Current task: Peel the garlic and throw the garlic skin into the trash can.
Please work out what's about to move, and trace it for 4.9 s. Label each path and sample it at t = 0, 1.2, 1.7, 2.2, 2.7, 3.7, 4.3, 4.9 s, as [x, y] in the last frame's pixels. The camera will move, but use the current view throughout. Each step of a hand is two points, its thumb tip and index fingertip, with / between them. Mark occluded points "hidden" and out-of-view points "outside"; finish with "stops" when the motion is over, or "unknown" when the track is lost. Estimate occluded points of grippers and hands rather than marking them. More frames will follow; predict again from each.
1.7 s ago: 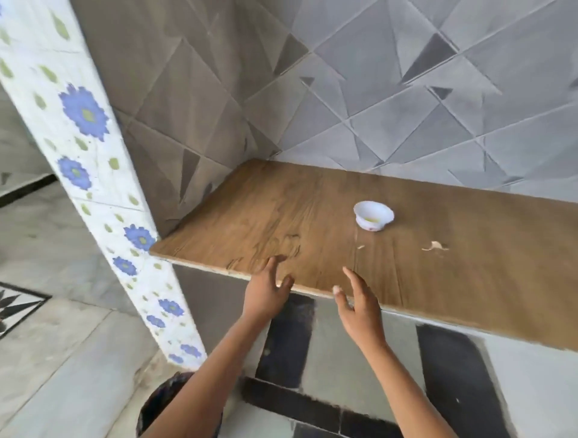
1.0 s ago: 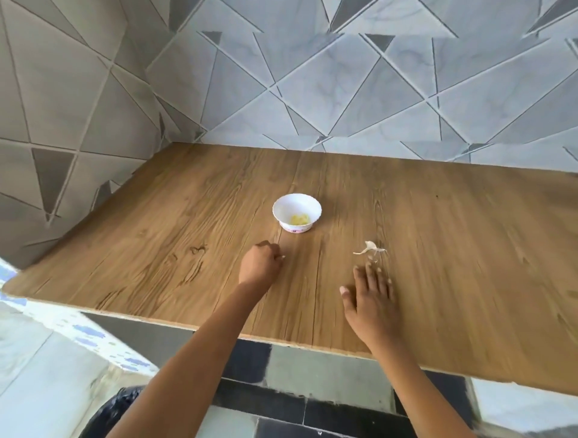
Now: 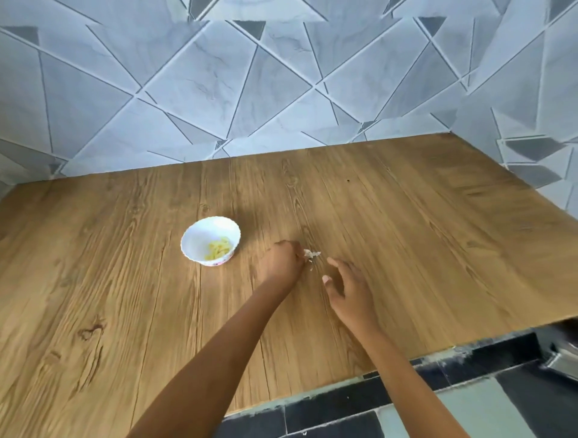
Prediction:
slender garlic clove: [307, 253] [291, 247] [239, 321] [237, 307] [241, 315] [251, 332] [253, 325] [248, 327]
papery garlic skin scraps: [312, 255] [306, 255] [279, 287] [306, 258] [310, 260] stops
left hand: [302, 255]/[299, 256] [291, 248]/[290, 249] [235, 318]/[236, 316] [234, 307]/[234, 304] [240, 321]/[243, 318] [248, 329]/[246, 331] [249, 321]/[250, 333] [244, 328]/[245, 325]
right hand: [324, 277]/[326, 258] [309, 248]/[306, 243] [289, 287]/[283, 282] [311, 256]/[313, 258] [271, 320]/[276, 297] [252, 330]/[252, 336] [266, 317]/[265, 324] [258, 322]/[269, 335]

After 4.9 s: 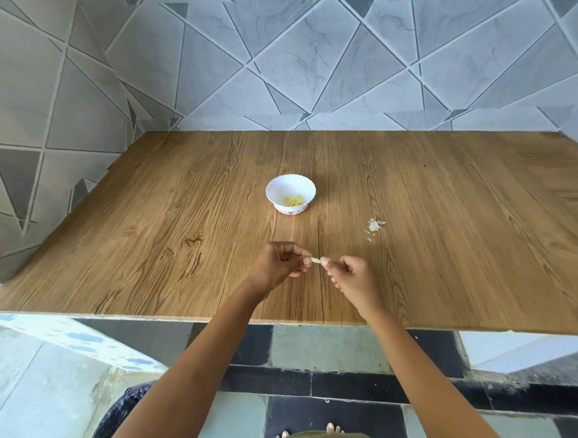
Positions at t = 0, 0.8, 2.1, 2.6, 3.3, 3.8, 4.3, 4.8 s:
slender garlic clove: [315, 260] [318, 259] [310, 259] [311, 259] [268, 234] stops
left hand: [311, 261]/[312, 259] [301, 258]/[305, 258] [305, 264]/[308, 257] [305, 256]/[308, 259] [269, 237]/[267, 229] [277, 254]/[279, 248] [269, 245]/[275, 245] [287, 238]/[297, 241]
right hand: [323, 259]/[330, 274] [324, 261]/[321, 257] [322, 270]/[323, 275] [317, 258]/[313, 266] [321, 281]/[321, 259] [303, 265]/[300, 266] [293, 262]/[290, 261] [301, 243]/[284, 242]

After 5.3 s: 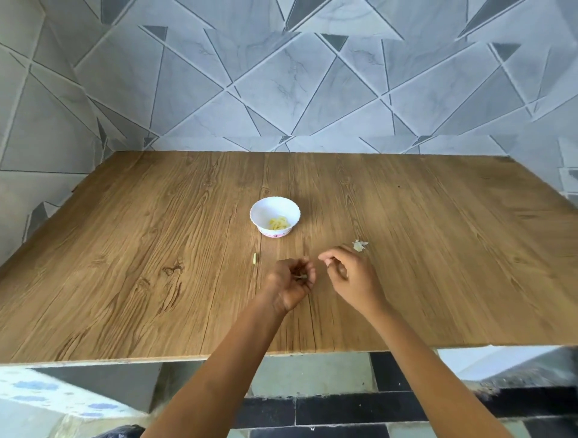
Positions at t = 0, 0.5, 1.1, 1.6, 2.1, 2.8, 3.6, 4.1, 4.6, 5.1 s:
papery garlic skin scraps: [359, 246] [359, 243] [333, 249] [318, 244] [317, 249] [334, 251] [328, 250] [320, 250] [306, 250] [293, 257]
left hand: [302, 263]/[309, 262] [319, 246]/[329, 245] [338, 238]/[346, 235] [322, 232]/[329, 229] [322, 237]/[328, 234] [336, 241]/[346, 237] [330, 239]/[339, 236] [324, 238]/[333, 235] [309, 237]/[317, 234] [296, 244]/[305, 240]
right hand: [329, 263]/[320, 259] [358, 239]/[355, 237] [358, 246]/[363, 230] [349, 262]/[345, 244] [360, 262]/[349, 256] [336, 238]/[333, 236] [375, 265]/[375, 253] [355, 249]/[358, 243] [342, 254]/[340, 255] [338, 253]/[332, 254]

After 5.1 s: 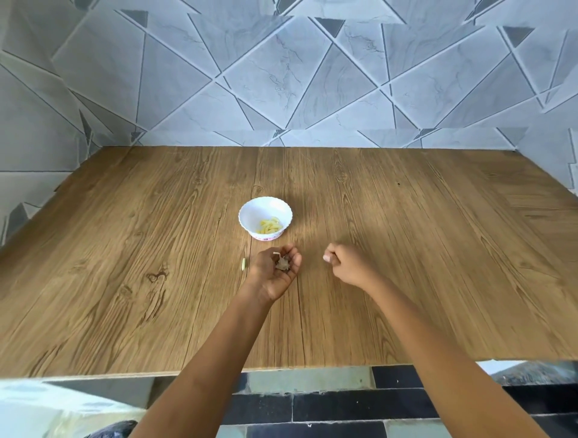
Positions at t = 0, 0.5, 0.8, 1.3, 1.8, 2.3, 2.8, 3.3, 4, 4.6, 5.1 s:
papery garlic skin scraps: [282, 264] [282, 276] [236, 292] outside outside hidden hidden hidden hidden hidden hidden
left hand: [286, 250]/[295, 246] [286, 261]/[293, 260] [240, 276]/[246, 273] outside outside outside outside outside outside [200, 312]/[192, 287] [238, 263]/[241, 264]
right hand: [331, 258]/[325, 259] [292, 268]/[291, 268] [277, 290]/[269, 278] outside outside outside outside outside outside [256, 316]/[263, 284] [322, 268]/[325, 250]

